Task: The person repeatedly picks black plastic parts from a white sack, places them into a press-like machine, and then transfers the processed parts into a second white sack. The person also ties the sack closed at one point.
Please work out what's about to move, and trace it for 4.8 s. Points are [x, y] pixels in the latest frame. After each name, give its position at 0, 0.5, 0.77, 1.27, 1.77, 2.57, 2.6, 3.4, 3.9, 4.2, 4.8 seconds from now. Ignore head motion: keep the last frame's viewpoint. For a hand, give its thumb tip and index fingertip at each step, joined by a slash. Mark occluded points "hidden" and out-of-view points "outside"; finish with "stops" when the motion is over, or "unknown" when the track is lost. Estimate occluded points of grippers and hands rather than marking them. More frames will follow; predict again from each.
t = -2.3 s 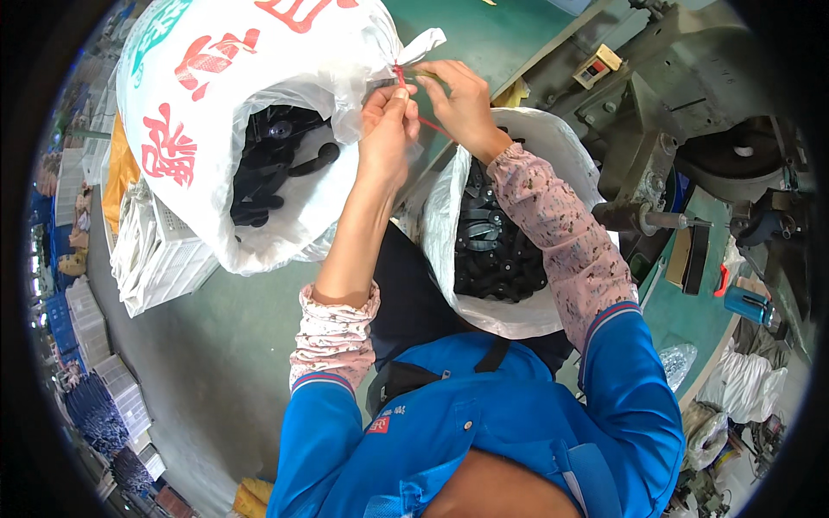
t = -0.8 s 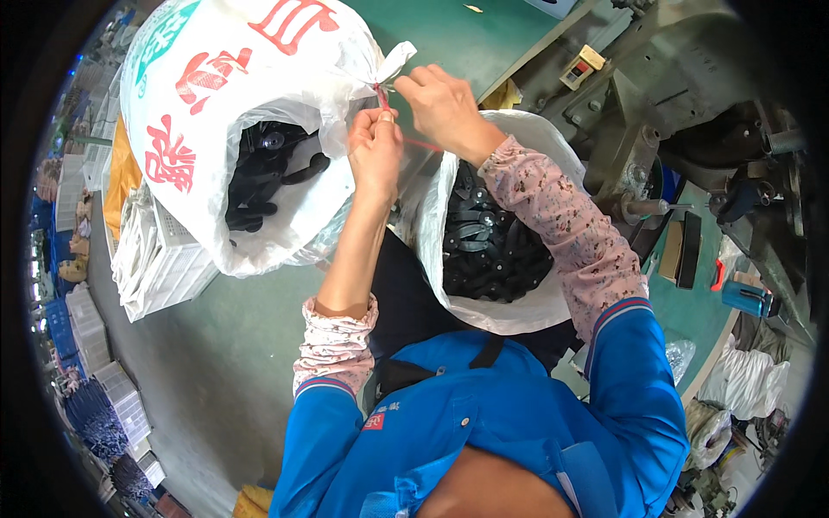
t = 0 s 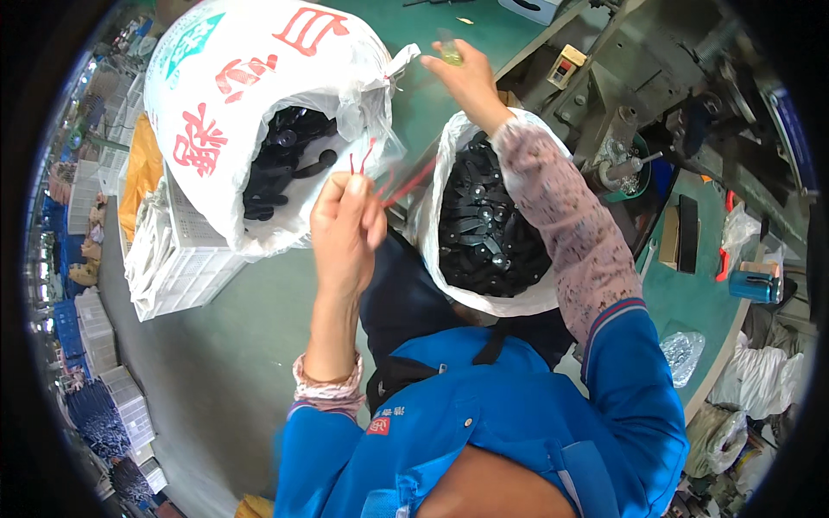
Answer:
red plastic string: [376, 188] [389, 87] [389, 108] [358, 138] [416, 108] [378, 93] [377, 89] [411, 78] [423, 77] stops
small knife with yellowish handle: [449, 52] [412, 102] [444, 90] hidden hidden [430, 76] [426, 87] [411, 102] [398, 91] [391, 82] [396, 87]
left hand: [364, 179]/[376, 187] [395, 79]/[395, 82] [388, 93]/[394, 90] [332, 100]/[329, 124] [392, 93]/[399, 86] [340, 55]/[341, 63] [343, 57]/[344, 65] [380, 91]/[377, 85] [387, 96]/[383, 84] [385, 100]/[382, 89] [392, 107]/[390, 93]
right hand: [428, 66]/[437, 56] [403, 102]/[413, 102] [424, 94]/[423, 99] [389, 88]/[396, 95] [424, 48]/[428, 56] [408, 72]/[408, 86] [408, 76]/[410, 87] [407, 100]/[401, 100] [395, 95]/[402, 78] [391, 99]/[402, 74] [396, 108]/[402, 82]

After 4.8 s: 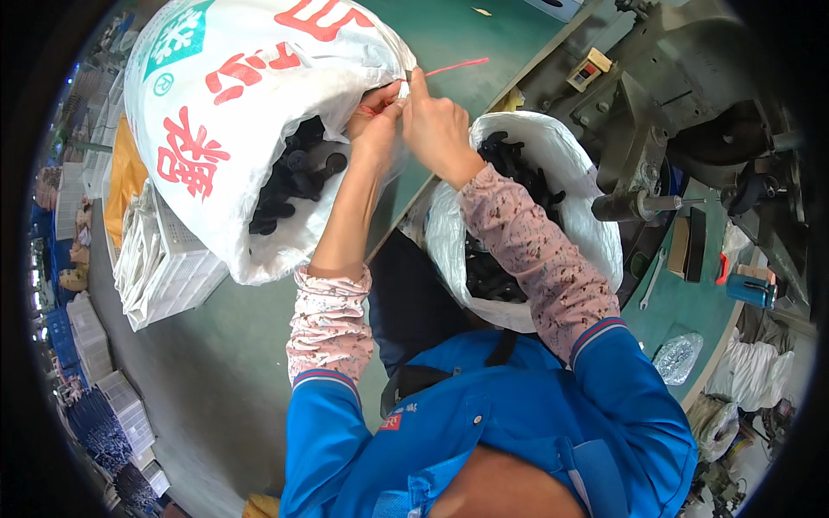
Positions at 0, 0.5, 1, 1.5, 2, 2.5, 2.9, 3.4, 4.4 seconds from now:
large white sack with red characters: [259, 127] [260, 127] [266, 124] [265, 128] [276, 140] stops
red plastic string: [434, 71] [395, 94] [421, 87] [425, 102] [311, 259] [228, 235] hidden hidden hidden
small knife with yellowish handle: [409, 80] [456, 81] [477, 64] [482, 73] [494, 141] [556, 212] [619, 262] [690, 236] hidden
left hand: [402, 101]/[400, 85] [405, 93]/[415, 92] [400, 61]/[415, 64] [415, 98]/[418, 98] [283, 284]/[289, 276] [219, 245]/[217, 239] [232, 167]/[238, 164] [218, 184]/[225, 179] [289, 263]/[268, 234]
right hand: [409, 104]/[416, 75] [446, 79]/[448, 85] [454, 44]/[452, 47] [471, 48]/[462, 54] [486, 119]/[479, 122] [555, 188]/[548, 187] [618, 263]/[611, 256] [687, 245]/[688, 235] [674, 166]/[674, 159]

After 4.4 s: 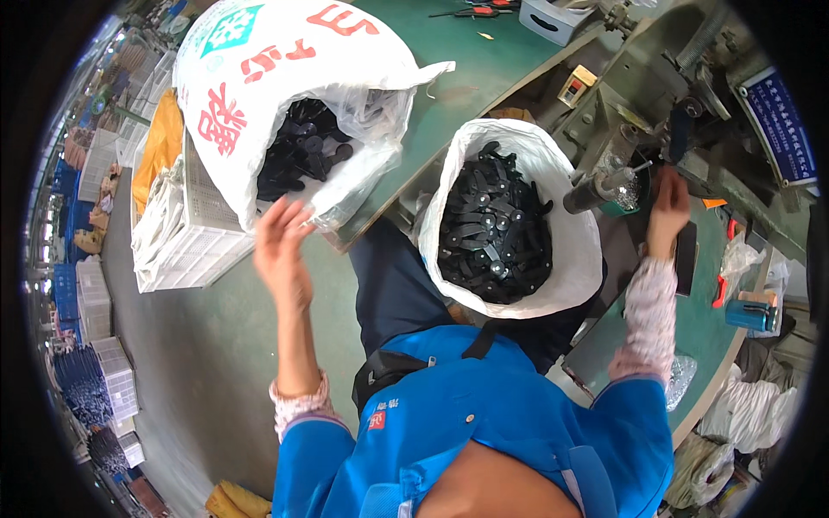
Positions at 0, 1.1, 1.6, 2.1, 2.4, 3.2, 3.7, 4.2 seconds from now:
large white sack with red characters: [291, 110] [306, 106] [317, 104] [300, 108] stops
left hand: [289, 224]/[277, 200] outside outside [233, 27]/[235, 42] [332, 119]/[346, 86] [390, 147]/[415, 88] [404, 132]/[406, 94] [398, 135]/[405, 93]
right hand: [661, 177]/[662, 170] [467, 137]/[469, 140] [464, 102]/[458, 108] [429, 109]/[432, 114] [444, 112]/[447, 112] [430, 121]/[427, 128] [425, 122]/[428, 128] [429, 130]/[428, 133]

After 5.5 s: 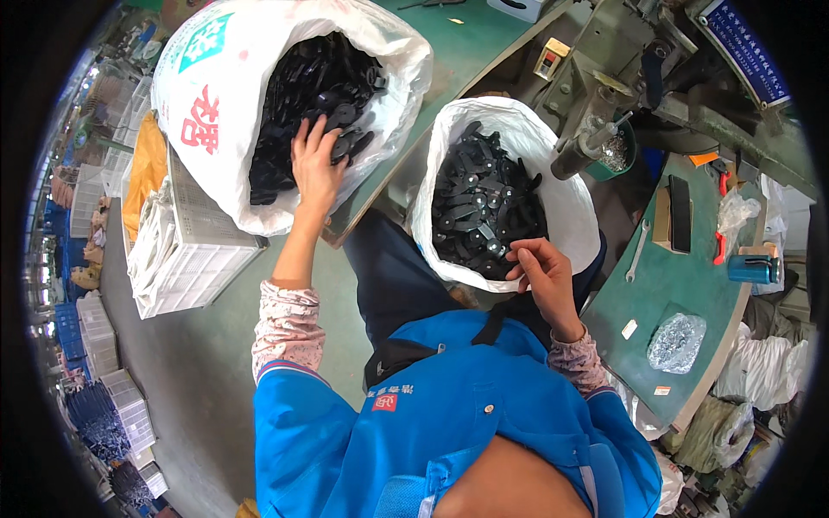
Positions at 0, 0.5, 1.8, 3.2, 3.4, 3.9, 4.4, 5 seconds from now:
handful of black plastic parts: hidden [326, 146] [307, 147] [409, 150] [455, 151] [489, 166] [497, 177] [511, 187]
black plastic arm with round end: hidden hidden [397, 87] [509, 213] [496, 227] [539, 206] [565, 192] [606, 103]
left hand: [342, 154]/[338, 130] [332, 147]/[318, 134] [317, 146]/[306, 132] [404, 135]/[417, 129] [458, 140]/[458, 130] [492, 149]/[495, 143] [507, 160]/[511, 156] [527, 183]/[531, 175]
right hand: [522, 252]/[511, 247] [496, 256]/[487, 252] [399, 99]/[415, 89] [509, 201]/[493, 188] [503, 211]/[492, 198] [537, 204]/[539, 196] [573, 192]/[571, 168] [624, 116]/[612, 98]

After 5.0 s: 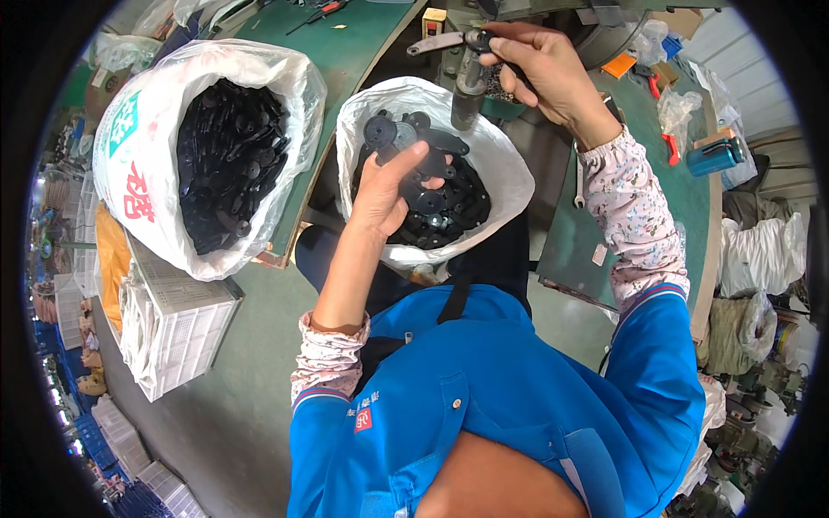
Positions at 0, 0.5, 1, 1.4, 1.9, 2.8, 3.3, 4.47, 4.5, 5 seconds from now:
handful of black plastic parts: [412, 155] [422, 158] [414, 180] [406, 167] [407, 156] [426, 178] [426, 184] [440, 186] [437, 185] [392, 143]
black plastic arm with round end: hidden hidden [462, 158] [492, 65] [475, 51] [450, 87] hidden hidden hidden hidden
black plastic arm with round end: hidden hidden hidden hidden hidden hidden hidden [472, 119] [478, 107] [477, 52]
left hand: [423, 145]/[430, 138] [445, 168]/[445, 154] [417, 175]/[435, 166] [418, 156]/[422, 149] [442, 162]/[434, 147] [433, 152]/[448, 163] [411, 137]/[423, 142] [447, 152]/[458, 160] [440, 149]/[453, 157] [384, 125]/[405, 118]
right hand: [494, 45]/[482, 36] [463, 159]/[462, 134] [469, 149]/[447, 137] [511, 69]/[498, 48] [486, 67]/[479, 69] [475, 184]/[453, 166] [491, 27]/[479, 22] [485, 117]/[469, 95] [491, 106]/[475, 82] [489, 58]/[478, 56]

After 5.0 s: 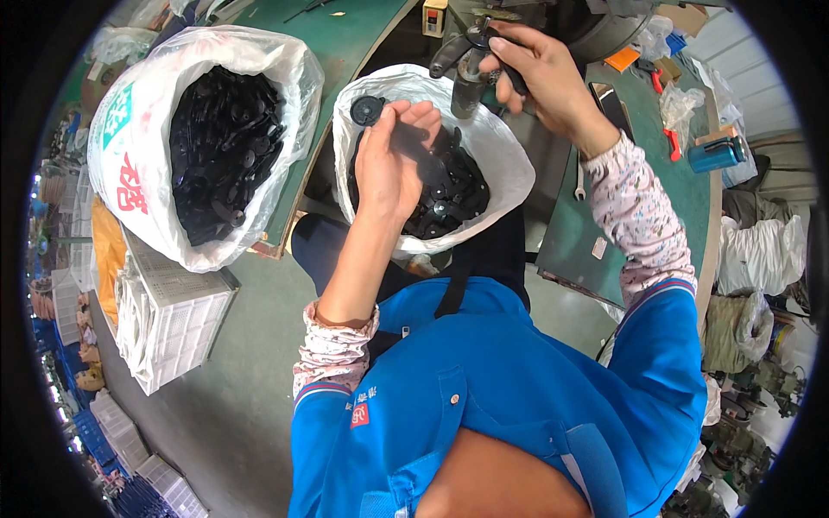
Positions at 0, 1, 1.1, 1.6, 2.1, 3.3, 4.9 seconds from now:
handful of black plastic parts: [391, 129] [465, 184] hidden hidden hidden hidden hidden
black plastic arm with round end: hidden [475, 145] [485, 112] [479, 42] [513, 43] hidden hidden
left hand: [384, 111]/[406, 105] [475, 166]/[484, 171] [473, 162]/[484, 161] [460, 167]/[465, 161] [405, 152]/[407, 141] [243, 138]/[255, 107] [276, 152]/[277, 122]
right hand: [494, 45]/[482, 44] [487, 140]/[465, 118] [499, 111]/[481, 89] [497, 41]/[483, 29] [530, 45]/[515, 39] [641, 244]/[654, 234] unknown

